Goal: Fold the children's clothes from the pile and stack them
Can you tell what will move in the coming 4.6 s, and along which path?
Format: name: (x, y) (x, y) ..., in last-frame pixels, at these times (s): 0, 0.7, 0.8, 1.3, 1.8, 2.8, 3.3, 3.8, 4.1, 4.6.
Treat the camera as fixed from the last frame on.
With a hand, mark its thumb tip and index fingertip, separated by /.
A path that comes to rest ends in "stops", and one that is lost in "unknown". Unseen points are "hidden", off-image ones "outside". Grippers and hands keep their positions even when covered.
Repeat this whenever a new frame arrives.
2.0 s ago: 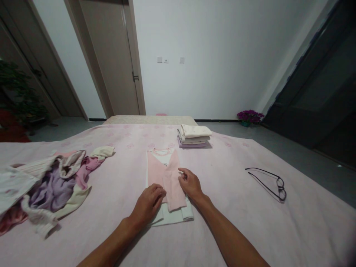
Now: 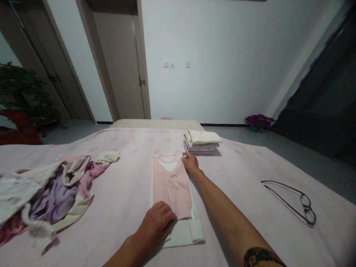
white shirt with pink sleeves: (174, 196) (175, 195) (175, 196) (172, 198) (172, 198) (168, 192) (167, 191) (168, 191) (167, 191) (167, 187)
left hand: (175, 219)/(176, 224) (173, 215)/(175, 217) (170, 210)/(173, 210) (147, 215)/(158, 212) (149, 214)/(156, 213) (153, 196)/(150, 200) (147, 190)/(146, 187) (142, 206)/(152, 194) (145, 208)/(153, 196) (146, 204)/(152, 195)
right hand: (185, 158)/(183, 154) (181, 164)/(177, 163) (181, 165)/(178, 163) (197, 205)/(188, 206) (195, 212)/(186, 208) (184, 191)/(186, 195) (185, 183)/(184, 175) (193, 194)/(184, 189) (192, 197)/(184, 189) (193, 194)/(183, 187)

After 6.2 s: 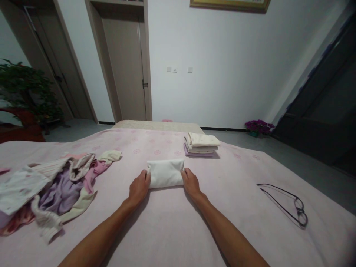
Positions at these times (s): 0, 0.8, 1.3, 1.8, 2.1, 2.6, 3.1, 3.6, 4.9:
white shirt with pink sleeves: (166, 174) (167, 176) (166, 175) (166, 166) (169, 181) (170, 183) (169, 184) (172, 184) (182, 175)
left hand: (149, 174)/(148, 178) (163, 177)/(162, 169) (144, 169)/(143, 174) (150, 168)/(149, 166) (149, 182)/(151, 184) (150, 174)/(149, 173) (148, 179)/(149, 175) (165, 182)/(167, 171) (144, 178)/(142, 174)
right hand: (182, 171)/(181, 174) (170, 174)/(172, 165) (187, 166)/(187, 170) (183, 165)/(182, 162) (190, 179)/(185, 177) (189, 170)/(189, 169) unknown

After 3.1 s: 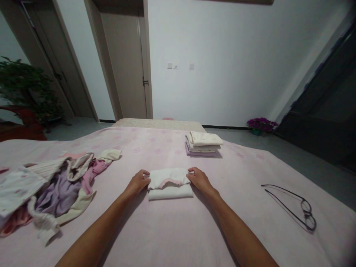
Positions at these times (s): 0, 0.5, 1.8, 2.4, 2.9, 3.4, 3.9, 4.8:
white shirt with pink sleeves: (170, 184) (173, 185) (184, 175) (203, 124) (209, 134) (209, 135) (212, 134) (206, 134)
left hand: (149, 179)/(149, 175) (166, 183)/(168, 171) (143, 178)/(142, 174) (147, 179)/(146, 176) (147, 179)/(146, 176) (146, 179)/(146, 175) (147, 181)/(147, 177) (146, 182)/(148, 178)

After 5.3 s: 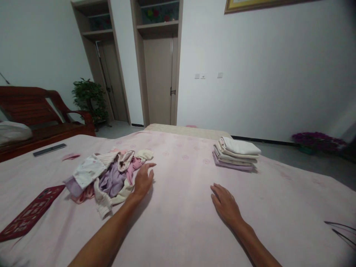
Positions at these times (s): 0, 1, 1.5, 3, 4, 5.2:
pink striped cream pants: (108, 158) (147, 132) (176, 184) (190, 194) (211, 187) (225, 186)
left hand: (152, 171)/(155, 166) (144, 128)/(145, 129) (162, 181)/(161, 177) (173, 193)/(176, 190) (175, 180)/(173, 172) (166, 146)/(163, 137)
right hand: (214, 195)/(211, 187) (216, 195)/(212, 188) (222, 190)/(219, 183) (240, 197)/(239, 196) (246, 175)/(238, 171) (249, 180)/(250, 183)

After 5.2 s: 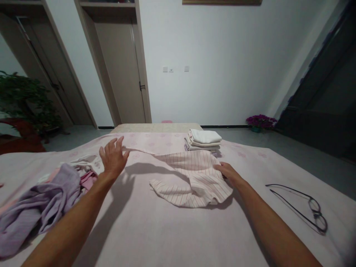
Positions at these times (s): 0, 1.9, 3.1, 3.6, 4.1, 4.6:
pink striped cream pants: (192, 178) (187, 195) (187, 189) stops
left hand: (127, 150)/(123, 140) (122, 183)/(122, 182) (149, 146)/(148, 146) (137, 156)/(134, 158) (149, 157)/(150, 154) (182, 182)/(183, 181)
right hand: (212, 167)/(213, 169) (227, 177)/(228, 180) (225, 170)/(225, 173) (225, 169)/(226, 176) stops

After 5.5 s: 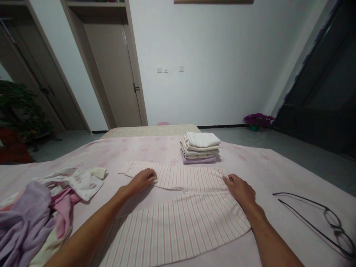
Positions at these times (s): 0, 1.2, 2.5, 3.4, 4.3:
pink striped cream pants: (181, 204) (176, 209) (169, 211) (177, 204) (164, 222)
left hand: (154, 177)/(154, 178) (127, 223)/(129, 205) (103, 216)/(111, 205) (127, 166)/(131, 162) (80, 214)/(86, 208)
right hand: (224, 177)/(227, 182) (229, 190)/(233, 186) (221, 197)/(217, 191) (220, 172)/(216, 167) (235, 190)/(230, 187)

